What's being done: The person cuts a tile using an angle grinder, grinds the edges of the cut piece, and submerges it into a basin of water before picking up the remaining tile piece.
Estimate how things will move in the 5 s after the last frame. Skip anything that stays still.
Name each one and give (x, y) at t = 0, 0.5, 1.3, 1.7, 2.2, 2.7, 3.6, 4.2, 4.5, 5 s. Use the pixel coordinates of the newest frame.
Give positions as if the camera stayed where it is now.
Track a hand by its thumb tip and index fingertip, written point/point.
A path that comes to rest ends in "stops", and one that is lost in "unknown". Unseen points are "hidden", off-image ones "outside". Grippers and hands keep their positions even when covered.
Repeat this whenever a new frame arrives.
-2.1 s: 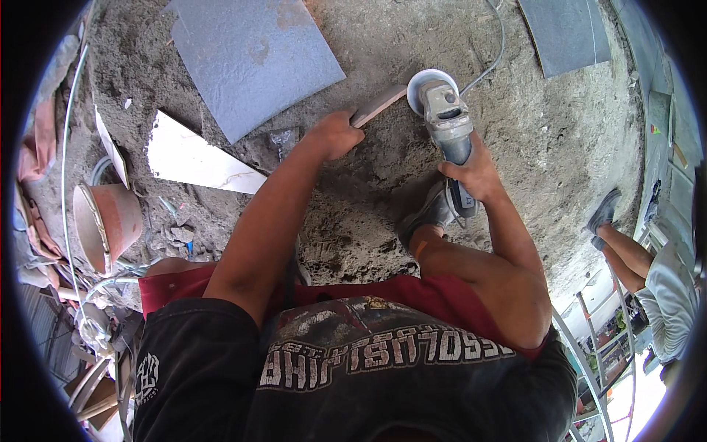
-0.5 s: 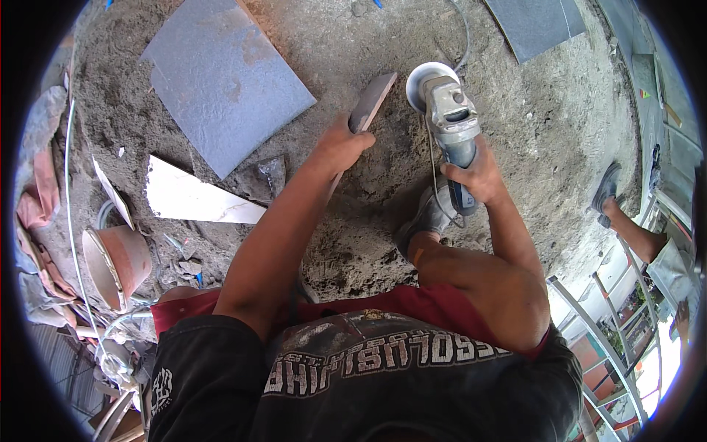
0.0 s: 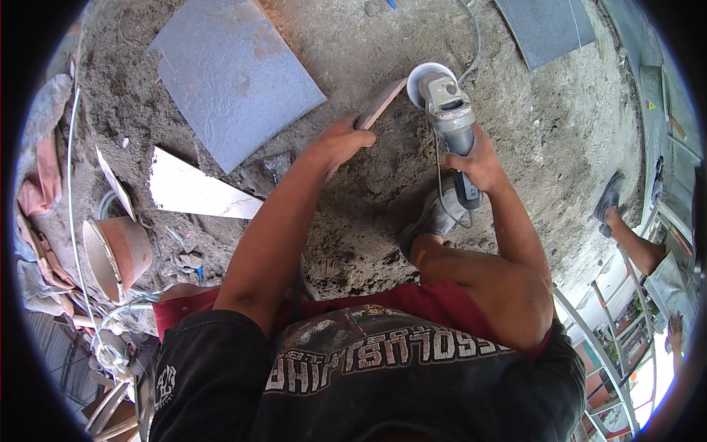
corded angle grinder: (454, 126) (454, 125) (477, 131) (489, 130) (463, 132) (462, 128) stops
narrow gray tile strip: (366, 118) (366, 118) (379, 115) (376, 104) (378, 116) (379, 113) (377, 114) stops
left hand: (375, 139)/(362, 123) (372, 139)/(358, 121) (388, 140)/(352, 105) (386, 125)/(346, 83) (385, 138)/(366, 116) stops
right hand: (445, 158)/(459, 125) (445, 159)/(455, 122) (461, 163)/(469, 133) (472, 162)/(476, 134) (451, 167)/(462, 133) (449, 160)/(460, 126) (451, 160)/(458, 125) (454, 154)/(460, 124) (449, 164)/(457, 128) (450, 160)/(457, 125)

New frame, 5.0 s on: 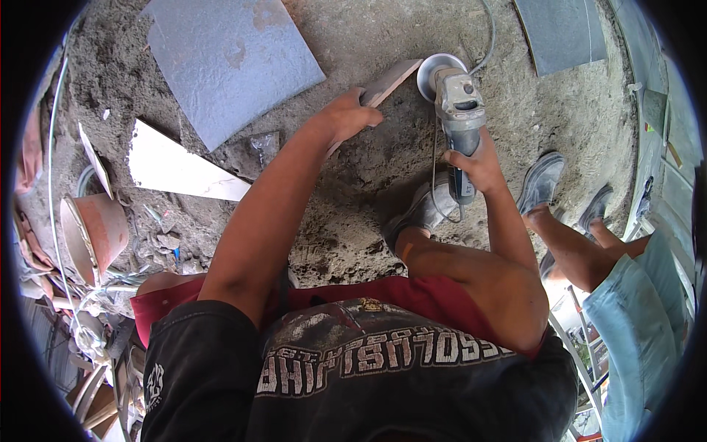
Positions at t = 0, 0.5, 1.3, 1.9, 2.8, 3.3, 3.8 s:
corded angle grinder: (462, 122) (459, 119) (463, 121) (491, 132) (473, 129) (485, 123) (491, 119)
narrow gray tile strip: (372, 95) (371, 95) (371, 97) (387, 99) (340, 152) (379, 144) (384, 109)
left hand: (380, 120)/(362, 98) (377, 122)/(366, 96) (377, 123)/(366, 97) (393, 125)/(365, 78) (384, 109)/(369, 114) (407, 99)/(375, 76) (420, 77)/(358, 17)
right hand: (447, 155)/(457, 120) (446, 154)/(456, 120) (450, 155)/(455, 121) (473, 159)/(478, 130) (458, 162)/(463, 130) (466, 156)/(470, 122) (474, 151)/(471, 120)

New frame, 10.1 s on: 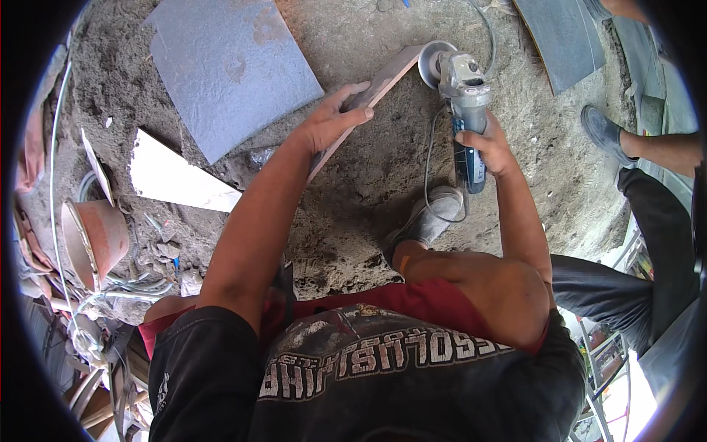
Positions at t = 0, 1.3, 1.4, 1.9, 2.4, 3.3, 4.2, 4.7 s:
corded angle grinder: (468, 106) (478, 110) (489, 113) (510, 126) (503, 125) (492, 130) (497, 125) (498, 123)
narrow gray tile strip: (358, 103) (362, 108) (368, 114) (398, 119) (401, 113) (380, 111) (371, 57) (390, 53)
left hand: (374, 114)/(366, 86) (381, 122)/(368, 87) (390, 134)/(369, 85) (413, 100)/(355, 57) (405, 80)/(356, 53) (387, 50)/(374, 57) (378, 19)/(382, 19) (367, 6)/(378, 19)
right hand: (459, 138)/(459, 108) (468, 141)/(466, 114) (476, 146)/(474, 117) (494, 156)/(490, 127) (490, 159)/(482, 125) (483, 173)/(470, 131) (488, 168)/(474, 129) (489, 165)/(476, 127)

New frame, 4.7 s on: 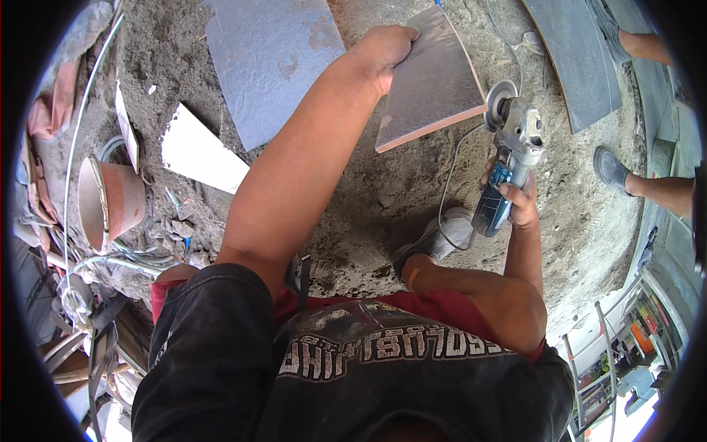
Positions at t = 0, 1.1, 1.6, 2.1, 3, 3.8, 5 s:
corded angle grinder: (516, 152) (477, 135) (467, 137) (464, 129) (479, 103) (496, 75) (483, 160)
narrow gray tile strip: (429, 77) (399, 98) (400, 102) stops
left hand: (414, 32)/(422, 45) (384, 98)/(383, 114) (385, 101)/(384, 127) (384, 100)/(384, 126) (382, 101)/(382, 128) (381, 101)/(381, 126) (380, 139)/(395, 149)
right hand: (504, 189)/(496, 154) (473, 177)/(473, 135) (468, 177)/(467, 133) (464, 167)/(466, 122) (476, 138)/(477, 102) (490, 104)/(494, 75) (476, 210)/(475, 161)

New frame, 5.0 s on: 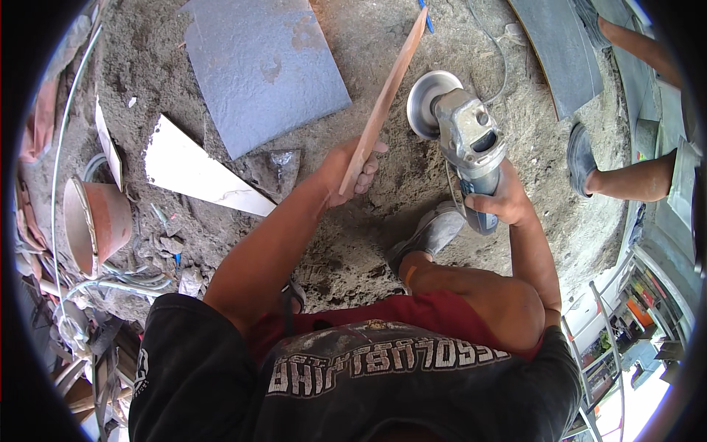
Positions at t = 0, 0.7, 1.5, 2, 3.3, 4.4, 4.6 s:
corded angle grinder: (473, 152) (462, 192) (444, 200) (447, 182) (466, 113) (480, 80) (481, 72)
left hand: (367, 138)/(382, 147) (358, 117)/(376, 135) (364, 116)/(384, 132) (360, 115)/(379, 130) (355, 118)/(362, 141) (350, 121)/(358, 144) (347, 118)/(356, 144)
right hand: (470, 202)/(465, 154) (468, 249)/(455, 184) (455, 255)/(438, 188) (456, 235)/(442, 171) (468, 160)/(458, 119) (477, 108)/(469, 78) (478, 95)/(470, 72)

